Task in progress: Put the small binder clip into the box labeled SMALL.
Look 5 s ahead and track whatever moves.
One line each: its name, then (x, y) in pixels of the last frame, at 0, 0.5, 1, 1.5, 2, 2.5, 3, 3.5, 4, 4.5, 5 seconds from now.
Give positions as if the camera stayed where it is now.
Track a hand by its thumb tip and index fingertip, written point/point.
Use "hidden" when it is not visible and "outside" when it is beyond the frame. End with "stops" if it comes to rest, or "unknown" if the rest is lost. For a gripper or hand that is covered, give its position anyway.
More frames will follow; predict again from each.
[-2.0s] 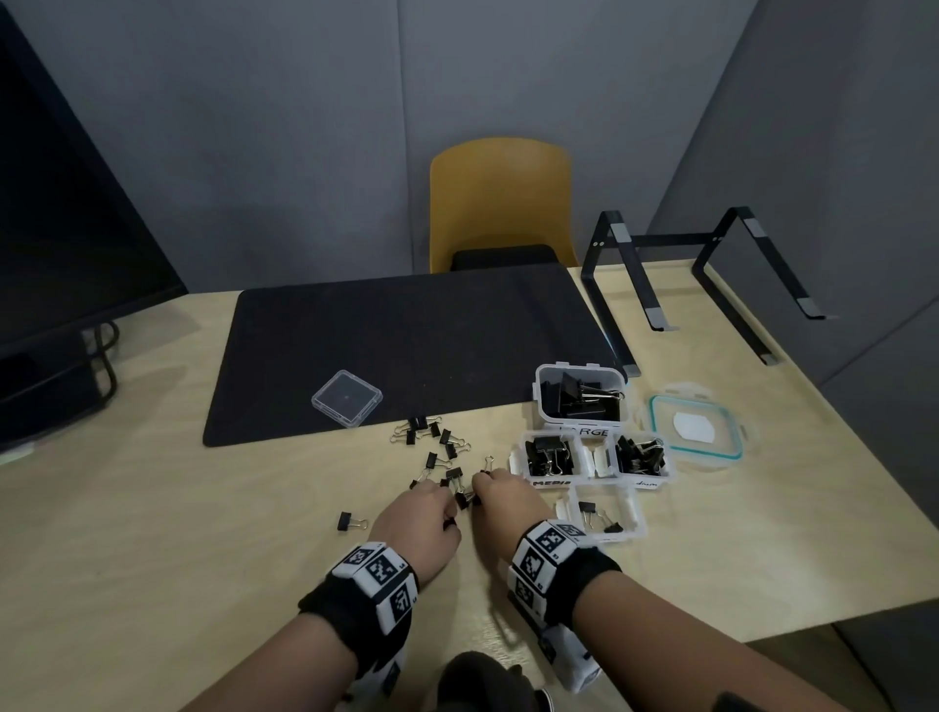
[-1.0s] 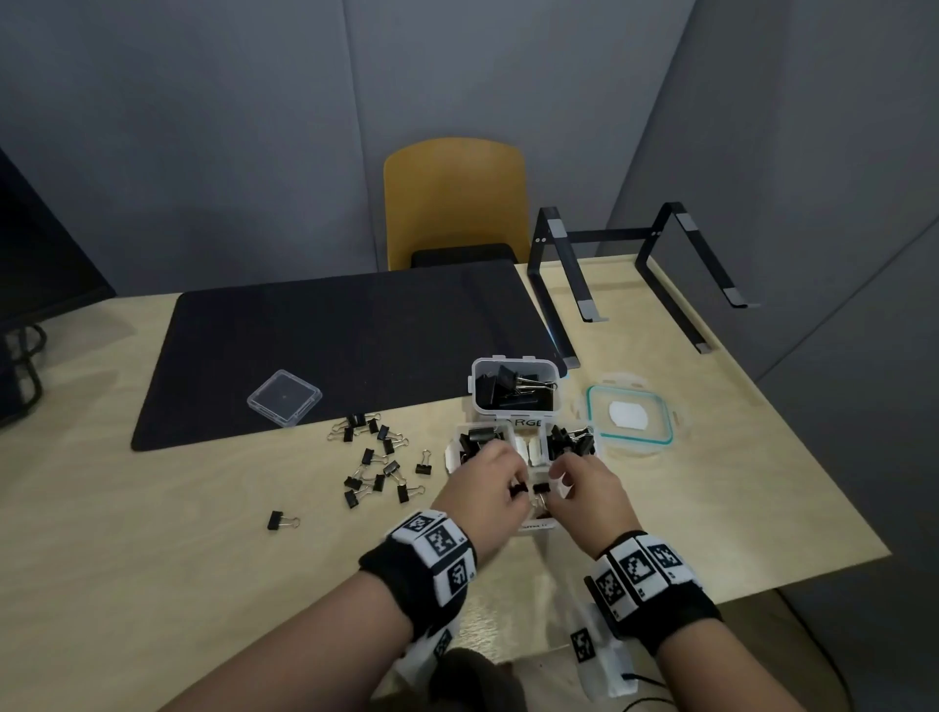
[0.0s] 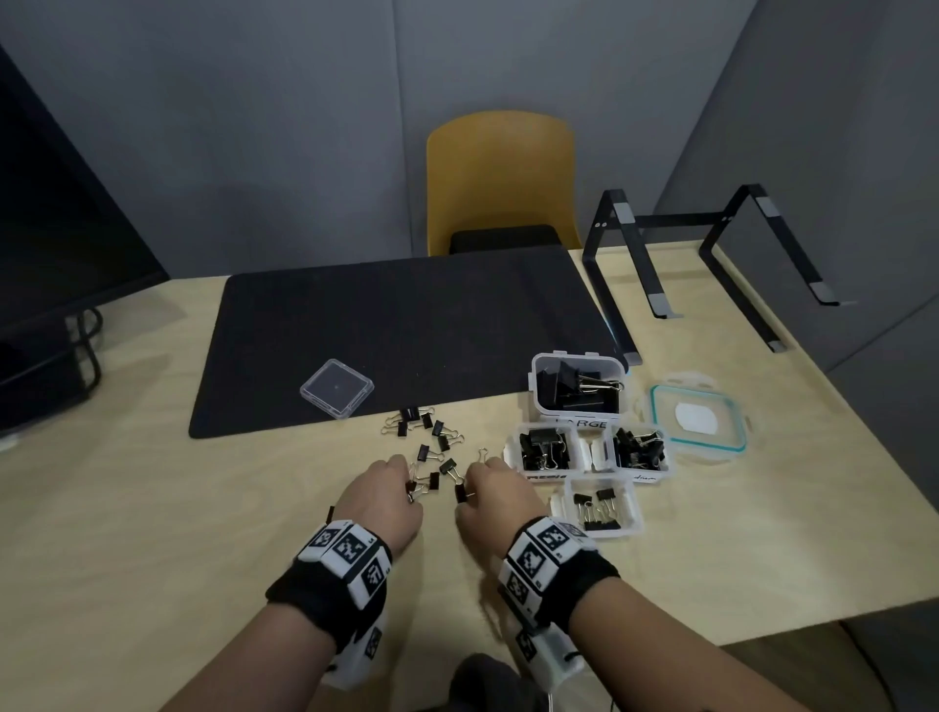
small black binder clip: (411, 492) (431, 496) (556, 495) hidden hidden hidden hidden hidden hidden hidden hidden
small black binder clip: (461, 493) (475, 504) (616, 498) hidden hidden hidden hidden hidden hidden hidden hidden
small black binder clip: (433, 480) (433, 480) (433, 480) (433, 480) (441, 480) (444, 486) (432, 480) (479, 475) (598, 485) hidden hidden
small black binder clip: (481, 465) (481, 465) (481, 465) (481, 465) (481, 465) (506, 469) (535, 473) (567, 477) (614, 492) hidden hidden
left hand: (413, 496)/(407, 476) (440, 494)/(437, 477) (571, 489)/(570, 473) (569, 482)/(565, 468) (449, 479)/(438, 461) (457, 479)/(447, 463) (445, 475)/(431, 471) (494, 471)/(481, 468) (619, 484)/(605, 465) (459, 478)/(468, 454) (423, 498)/(422, 482)
right hand: (467, 495)/(467, 480) (474, 508)/(483, 491) (605, 497)/(611, 489) (605, 480)/(600, 468) (474, 491)/(466, 465) (480, 494)/(475, 478) (476, 492)/(473, 479) (555, 475)/(562, 471) (619, 496)/(624, 482) (520, 483)/(514, 472) (453, 466)/(461, 458)

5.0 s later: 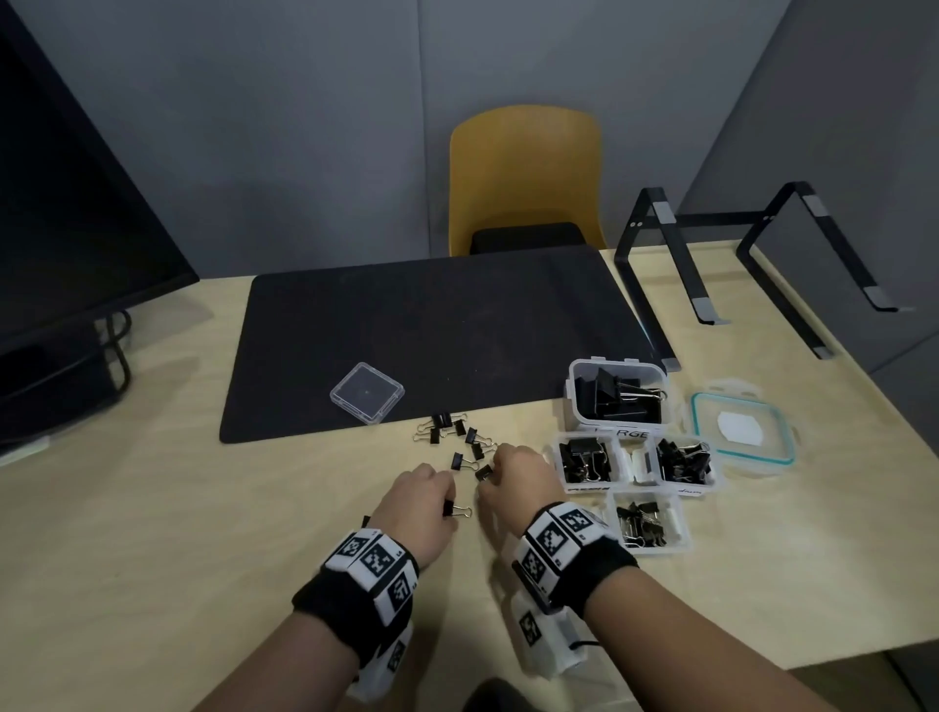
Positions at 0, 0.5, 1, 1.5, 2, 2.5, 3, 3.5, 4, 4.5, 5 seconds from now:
small black binder clip: (449, 508) (460, 505) (590, 505) hidden hidden hidden hidden hidden hidden hidden hidden
small black binder clip: (484, 473) (507, 476) (666, 502) hidden hidden hidden hidden hidden hidden hidden hidden
small black binder clip: (458, 461) (458, 461) (458, 461) (458, 461) (458, 462) (444, 477) (499, 492) (614, 508) hidden hidden hidden
small black binder clip: (477, 451) (477, 451) (477, 451) (477, 451) (477, 451) (478, 466) (555, 482) hidden hidden hidden hidden
left hand: (458, 509)/(456, 492) (465, 500)/(462, 483) (587, 497)/(587, 481) (589, 482)/(589, 462) (452, 473)/(463, 440) (443, 474)/(446, 456) (502, 489)/(505, 467) (622, 502)/(624, 480) (544, 506)/(545, 474) (386, 534)/(401, 476) (367, 532)/(381, 509)
right hand: (488, 476)/(495, 467) (501, 477)/(509, 470) (657, 497)/(659, 489) (643, 499)/(643, 498) (503, 458)/(496, 444) (490, 463)/(480, 446) (547, 486)/(559, 478) (664, 504)/(671, 496) (597, 506)/(596, 500) (486, 467)/(487, 450) (478, 444)/(474, 437)

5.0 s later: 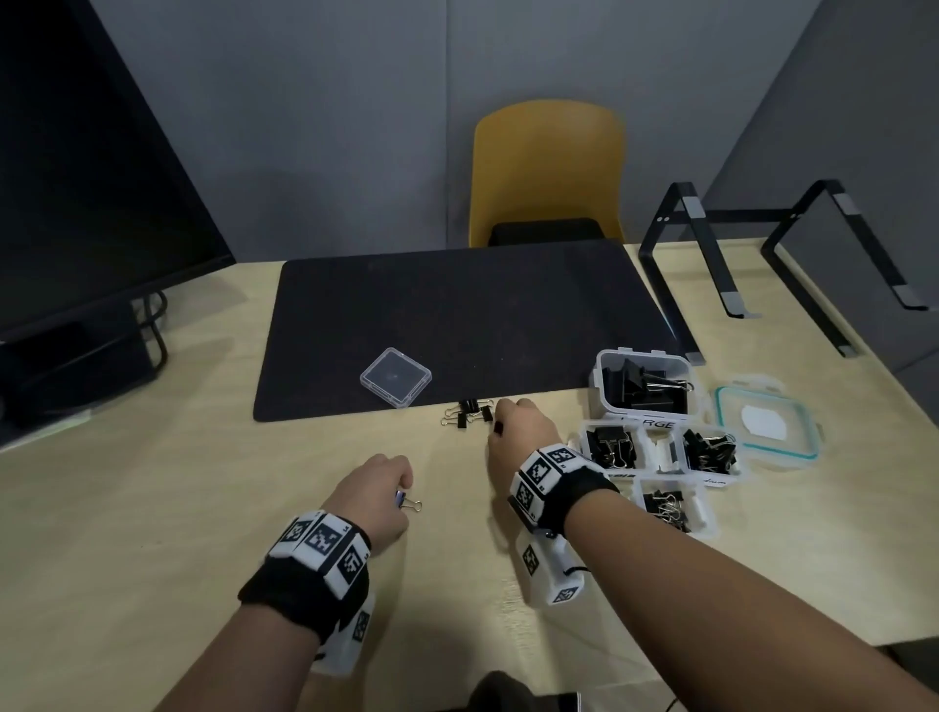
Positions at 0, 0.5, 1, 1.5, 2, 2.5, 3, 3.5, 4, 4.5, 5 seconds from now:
small black binder clip: (403, 501) (492, 499) (642, 502) hidden hidden hidden hidden hidden hidden hidden hidden
small black binder clip: (497, 427) (588, 457) (700, 481) hidden hidden hidden hidden hidden hidden hidden hidden
small black binder clip: (462, 420) (462, 420) (462, 420) (462, 420) (460, 427) (452, 442) (478, 440) (613, 480) hidden hidden hidden
small black binder clip: (487, 414) (487, 414) (487, 414) (487, 414) (487, 414) (494, 424) (528, 437) (697, 491) hidden hidden hidden
small black binder clip: (464, 405) (464, 405) (464, 405) (464, 405) (464, 405) (464, 405) (464, 405) (464, 405) (464, 405) (464, 405) (452, 430)
left hand: (397, 511)/(411, 489) (498, 502)/(498, 490) (648, 502)/(645, 482) (566, 459)/(566, 437) (469, 430)/(462, 416) (454, 439)/(452, 432) (484, 438)/(483, 431) (624, 476)/(625, 471) (623, 464)/(620, 435) (469, 420)/(461, 391) (452, 431)/(448, 421)
right hand: (505, 429)/(501, 423) (577, 458)/(587, 461) (688, 481)/(696, 486) (620, 453)/(616, 455) (512, 434)/(509, 410) (506, 428)/(494, 414) (528, 437)/(529, 432) (683, 490)/(690, 484) (668, 476)/(667, 475) (520, 430)/(517, 413) (488, 423)/(473, 406)

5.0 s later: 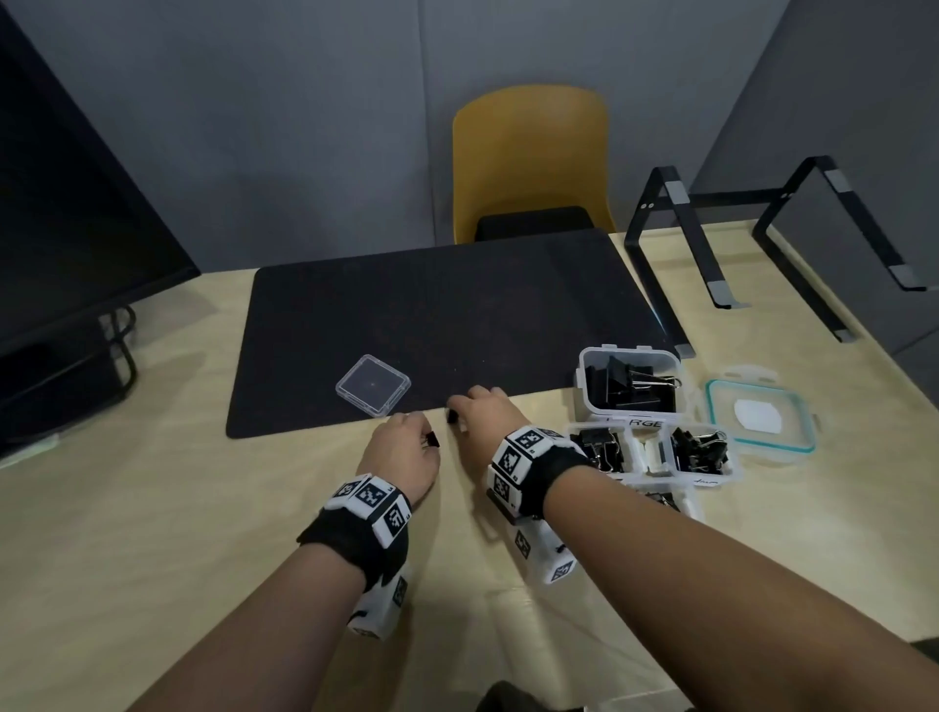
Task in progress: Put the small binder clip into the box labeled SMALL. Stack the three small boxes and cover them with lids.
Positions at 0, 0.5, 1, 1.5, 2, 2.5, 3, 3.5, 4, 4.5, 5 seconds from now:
small black binder clip: (431, 439) (463, 460) (617, 492) hidden hidden hidden hidden hidden hidden hidden hidden
small black binder clip: (452, 417) (494, 454) (662, 478) hidden hidden hidden hidden hidden hidden hidden hidden
small white box labeled Medium: (701, 455) (701, 455) (701, 455) (701, 455) (701, 455) (701, 455) (701, 455) (701, 455) (716, 455) (649, 430) (609, 439)
left hand: (431, 440)/(427, 429) (464, 461)/(457, 450) (622, 491)/(616, 469) (648, 485)/(640, 456) (590, 465)/(594, 446) (608, 463)/(612, 439) (633, 484)/(618, 440) (628, 482)/(620, 440) (614, 491)/(612, 447) (607, 488)/(569, 404) (598, 501)/(593, 432)
right hand: (468, 430)/(453, 412) (490, 456)/(502, 449) (662, 480)/(670, 477) (711, 476)/(703, 471) (730, 458)/(720, 444) (713, 452)/(717, 443) (691, 472)/(679, 422) (701, 470)/(664, 426) (720, 484)/(688, 419) (657, 466)/(632, 383) (616, 467)/(595, 393)

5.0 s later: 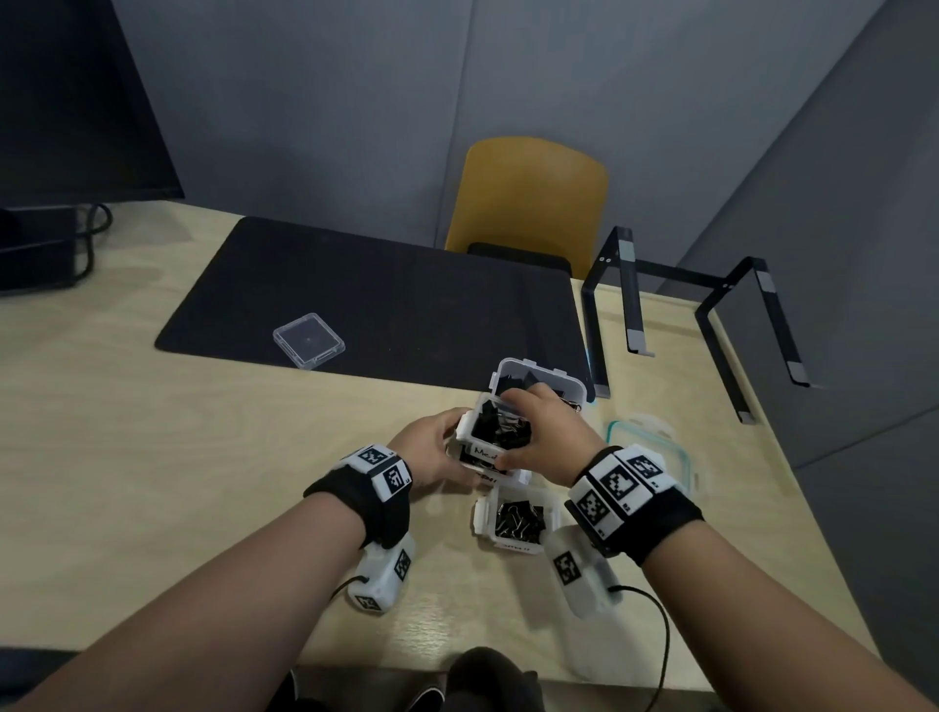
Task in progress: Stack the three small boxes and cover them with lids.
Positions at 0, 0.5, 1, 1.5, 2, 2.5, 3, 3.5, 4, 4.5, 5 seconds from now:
small white box labeled Medium: (497, 433) (503, 434) (507, 439) (497, 436) (499, 444) (532, 405) (541, 416) (542, 419) (541, 422) (549, 419) (528, 420)
left hand: (474, 489)/(489, 427) (481, 488)/(482, 423) (485, 487)/(481, 428) (486, 488)/(485, 429) (489, 499)/(484, 435) (500, 456)/(484, 425) (503, 439)/(485, 435) (481, 460)/(475, 444) (484, 439)/(477, 444) (487, 430)/(475, 429) (475, 452)/(466, 414)
right hand: (495, 458)/(498, 391) (498, 466)/(500, 402) (495, 471)/(507, 408) (494, 464)/(492, 396) (499, 473)/(492, 403) (518, 444)/(533, 375) (528, 449)/(544, 383) (529, 453)/(545, 388) (529, 455)/(543, 388) (537, 453)/(552, 384) (522, 454)/(531, 384)

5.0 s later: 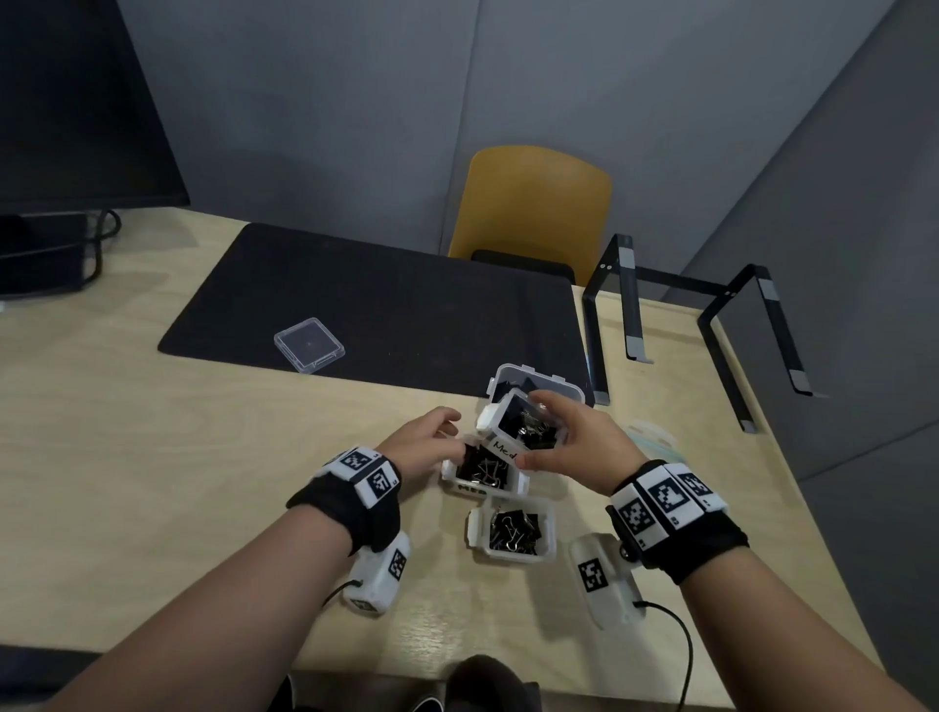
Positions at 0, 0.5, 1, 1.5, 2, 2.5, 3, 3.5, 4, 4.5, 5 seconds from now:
small white box labeled Medium: (524, 426) (491, 450) stops
small white box labeled SMALL: (516, 530) (516, 530) (516, 530) (516, 530) (516, 530) (516, 530) (516, 530) (516, 530) (516, 530) (513, 535) (544, 522)
left hand: (471, 457)/(463, 419) (467, 502)/(481, 439) (474, 504)/(486, 446) (433, 449)/(454, 437) (437, 414)/(458, 429) (471, 422)/(463, 420) (510, 477)/(510, 416) (517, 482)/(508, 420) (514, 481)/(512, 421) (508, 486)/(498, 401) (490, 481)/(494, 419)
right hand: (517, 460)/(527, 389) (490, 482)/(489, 425) (489, 483)/(491, 411) (489, 483)/(492, 408) (489, 484)/(492, 409) (487, 483)/(491, 407) (520, 449)/(515, 449) (511, 454)/(522, 467) (518, 452)/(541, 460) (510, 585)/(513, 504) (556, 554)/(543, 483)

